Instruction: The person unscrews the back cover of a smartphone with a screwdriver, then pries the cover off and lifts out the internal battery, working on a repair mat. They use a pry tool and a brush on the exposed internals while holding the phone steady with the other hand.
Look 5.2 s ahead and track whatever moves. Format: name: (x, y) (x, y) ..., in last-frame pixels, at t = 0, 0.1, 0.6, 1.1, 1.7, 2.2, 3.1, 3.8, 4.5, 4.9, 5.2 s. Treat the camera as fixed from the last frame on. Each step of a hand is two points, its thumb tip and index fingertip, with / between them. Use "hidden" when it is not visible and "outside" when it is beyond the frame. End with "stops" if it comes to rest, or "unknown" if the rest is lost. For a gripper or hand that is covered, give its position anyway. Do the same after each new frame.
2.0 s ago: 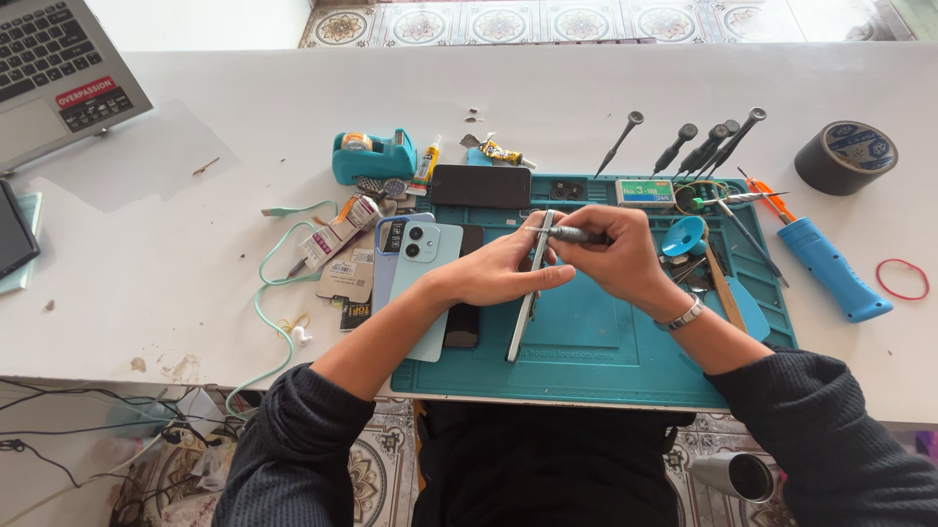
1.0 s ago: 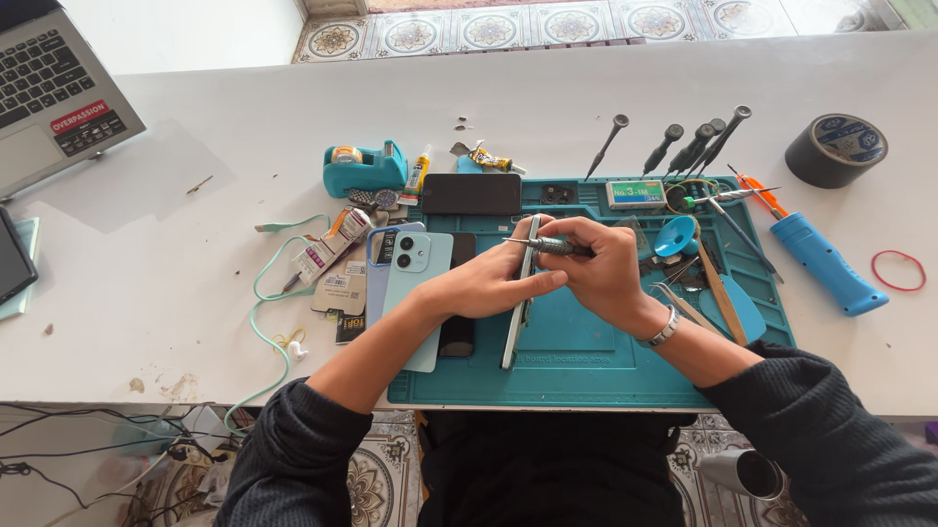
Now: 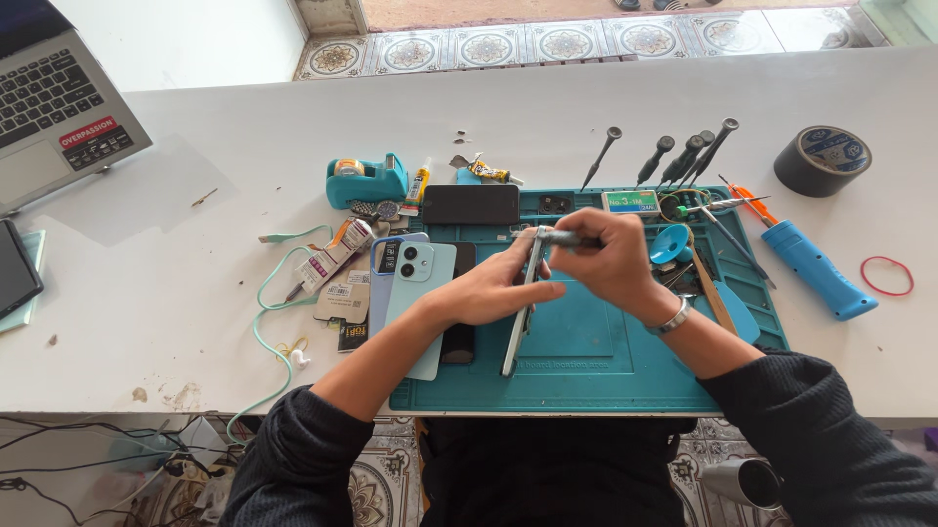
smartphone with back cover removed: (523, 302) (517, 298) (439, 217) (431, 220) (433, 246) (468, 264) (532, 293) (515, 277) (521, 280) stops
silver precision screwdriver: (560, 239) (573, 219) (522, 242) (532, 242) (587, 211) stops
left hand: (554, 287)/(555, 249) (543, 269)/(555, 233) (403, 173)/(413, 137) (380, 165)/(409, 139) (375, 160)/(444, 165) (424, 176)/(456, 203) (553, 311)/(554, 298) (522, 226)/(522, 215) (528, 232)/(527, 218) (533, 238)/(528, 220) (537, 242)/(530, 223)
right hand: (554, 246)/(556, 233) (562, 227)/(564, 219) (533, 251)/(539, 238) (530, 247)/(536, 238) (594, 220)/(592, 204) (610, 261)/(647, 225) (624, 210)/(627, 205) (560, 244)/(556, 244) (558, 246)/(553, 261) (567, 237)/(561, 253) (565, 239)/(563, 252)

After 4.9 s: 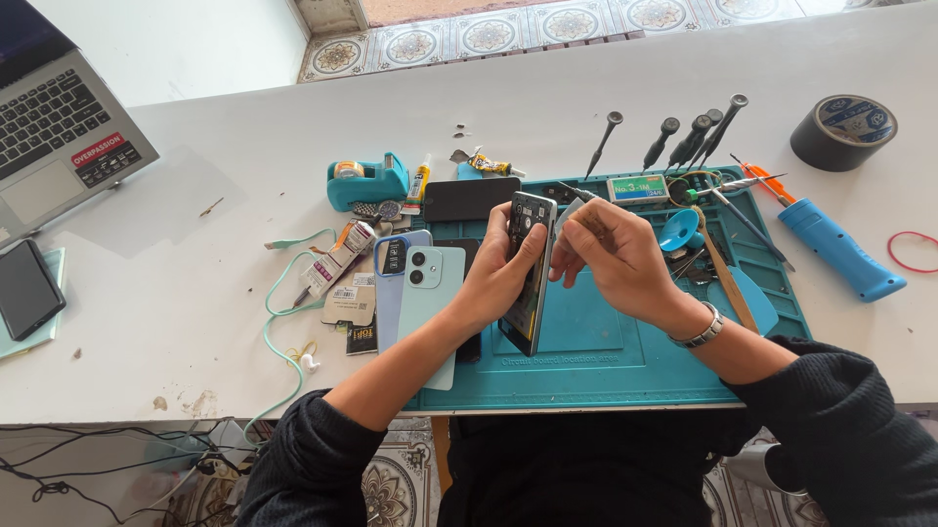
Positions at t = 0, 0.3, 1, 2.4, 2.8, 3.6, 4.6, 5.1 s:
thin clear plastic pry sheet: (569, 217) (572, 214) (573, 217) (567, 218) (560, 227) (570, 223) (561, 241) (556, 250)
left hand: (538, 228)/(533, 210) (542, 232)/(535, 213) (547, 234)/(534, 217) (541, 227)/(537, 225) (536, 226)/(534, 227) (539, 229)/(548, 222) (536, 218)/(532, 220) (533, 218)/(536, 225)
right hand: (572, 226)/(567, 242) (571, 228)/(569, 242) (570, 233)/(564, 243) (566, 231)/(556, 244) (558, 240)/(551, 258) (566, 231)/(562, 254) (553, 254)/(558, 276) (554, 254)/(554, 287)

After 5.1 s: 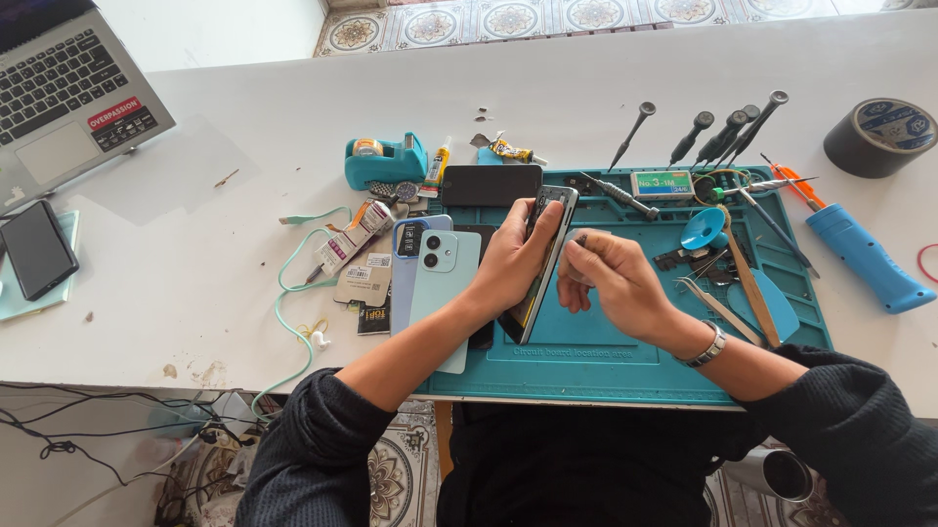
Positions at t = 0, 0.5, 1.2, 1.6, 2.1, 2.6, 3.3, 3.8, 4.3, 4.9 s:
smartphone with back cover removed: (541, 265) (539, 267) (545, 267) (551, 276) (519, 262) (522, 262) (355, 191) (353, 191) (378, 197) (548, 255)
thin clear plastic pry sheet: (575, 242) (576, 237) (581, 230) (592, 237) (672, 199) (673, 218) (675, 248) stops
blue plastic pry card: (765, 306) (765, 306) (765, 306) (765, 306) (765, 306) (765, 306) (765, 306) (765, 306) (763, 319) (812, 254)
left hand: (554, 207)/(555, 215) (554, 209)/(558, 220) (560, 211)/(562, 221) (573, 223)/(575, 228) (516, 198)/(547, 219) (518, 190)/(552, 212) (294, 143)/(378, 137) (276, 150)/(374, 141) (303, 154)/(399, 143) (559, 185)/(580, 214)
right hand: (573, 245)/(571, 279) (575, 242)/(568, 273) (585, 234)/(576, 260) (587, 242)/(582, 270) (678, 211)/(689, 197) (667, 220)/(704, 192) (593, 447)/(603, 396) (811, 318)/(859, 295) (757, 305)/(790, 307) (797, 262)/(826, 253)

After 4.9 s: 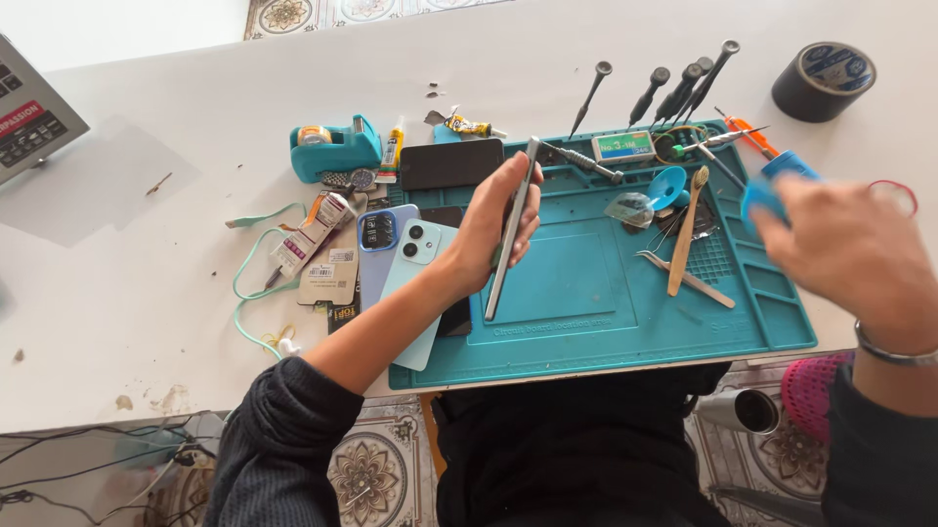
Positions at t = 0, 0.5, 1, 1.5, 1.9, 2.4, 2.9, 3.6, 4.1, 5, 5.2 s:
blue plastic pry card: (767, 202) (549, 155) (543, 176) (551, 165) (574, 141) (552, 163) (554, 176) (556, 177) (556, 180) (573, 164) (569, 163)
left hand: (515, 156)/(540, 185) (505, 159)/(516, 176) (496, 155)/(512, 183) (506, 164)/(518, 171) (526, 180)/(528, 171) (503, 171)/(522, 172) (506, 175)/(525, 188) (498, 173)/(520, 187) (503, 177)/(518, 188) (528, 198)/(520, 184) (527, 195)/(519, 183)
right hand: (751, 211)/(777, 200) (531, 163)/(533, 170) (523, 176)/(523, 188) (529, 167)/(537, 177) (547, 143)/(562, 161) (531, 159)/(542, 175) (535, 170)/(538, 182) (540, 171)/(541, 183) (541, 172)/(542, 186) (543, 169)/(557, 182) (541, 171)/(554, 181)

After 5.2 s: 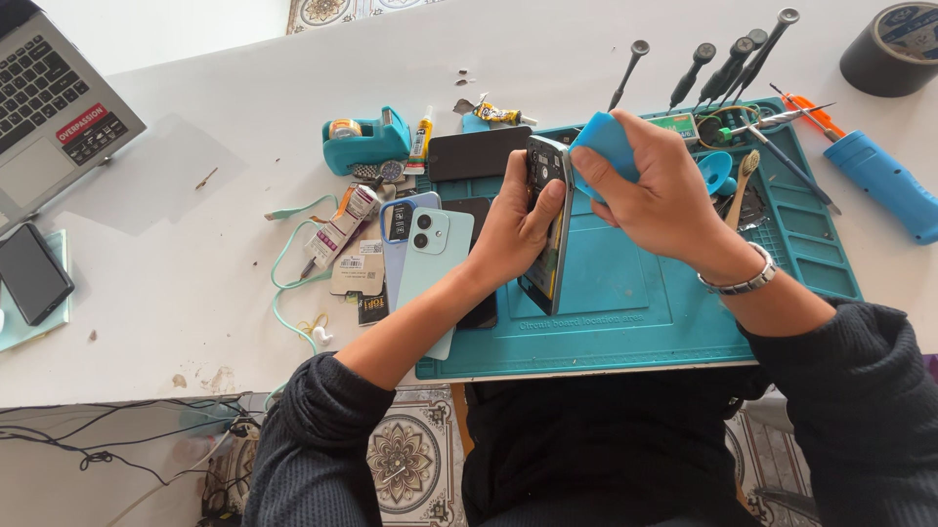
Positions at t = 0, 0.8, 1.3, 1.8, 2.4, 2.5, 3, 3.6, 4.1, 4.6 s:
blue plastic pry card: (602, 151) (594, 159) (591, 161) (587, 160) (556, 195) (560, 196) (579, 176) (581, 178) (587, 175) (588, 173)
left hand: (560, 183)/(553, 170) (545, 172)/(552, 176) (543, 173)/(555, 182) (540, 173)/(553, 181) (539, 171)/(554, 175) (538, 169)/(555, 170) (534, 164)/(550, 180) (530, 169)/(548, 184) (538, 180)/(541, 181) (542, 182)/(534, 183)
right hand: (575, 159)/(589, 168) (568, 165)/(577, 181) (566, 169)/(574, 181) (563, 168)/(571, 178) (538, 202)/(549, 204) (543, 203)/(554, 208) (561, 174)/(565, 189) (563, 177)/(565, 193) (565, 176)/(574, 194) (563, 175)/(572, 186)

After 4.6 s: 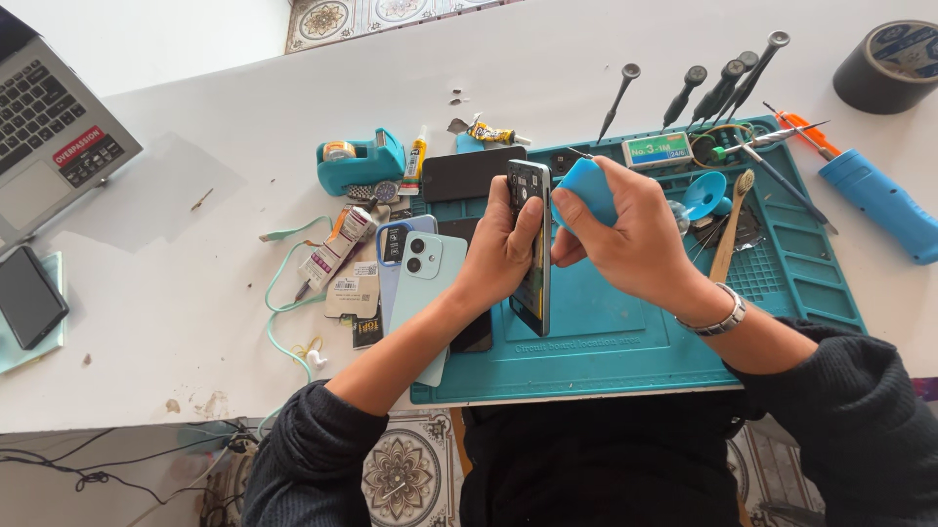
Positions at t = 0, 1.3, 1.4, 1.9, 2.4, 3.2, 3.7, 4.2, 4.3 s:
smartphone with back cover removed: (532, 247) (535, 224) (542, 213) (533, 208) (516, 217) (506, 231) (515, 216) stops
thin clear plastic pry sheet: (679, 217) (679, 217) (679, 217) (679, 217) hidden hidden (600, 196) (566, 186) (561, 194)
blue plastic pry card: (582, 195) (576, 185) (582, 173) (582, 179) (598, 146) (651, 147) (664, 157) stops
left hand: (538, 200)/(529, 200) (532, 183)/(531, 176) (547, 196)/(529, 174) (552, 205)/(516, 157) (524, 181)/(520, 176) (493, 172)/(511, 189) (510, 176)/(518, 176) (522, 183)/(524, 176) (525, 184)/(526, 178)
right hand: (557, 195)/(567, 205) (556, 173)/(562, 196) (567, 159)/(568, 186) (575, 157)/(562, 175) (625, 114)/(630, 143) (644, 232)/(659, 181) (579, 198)/(590, 187) (555, 187)/(543, 179) (553, 187)/(550, 183)

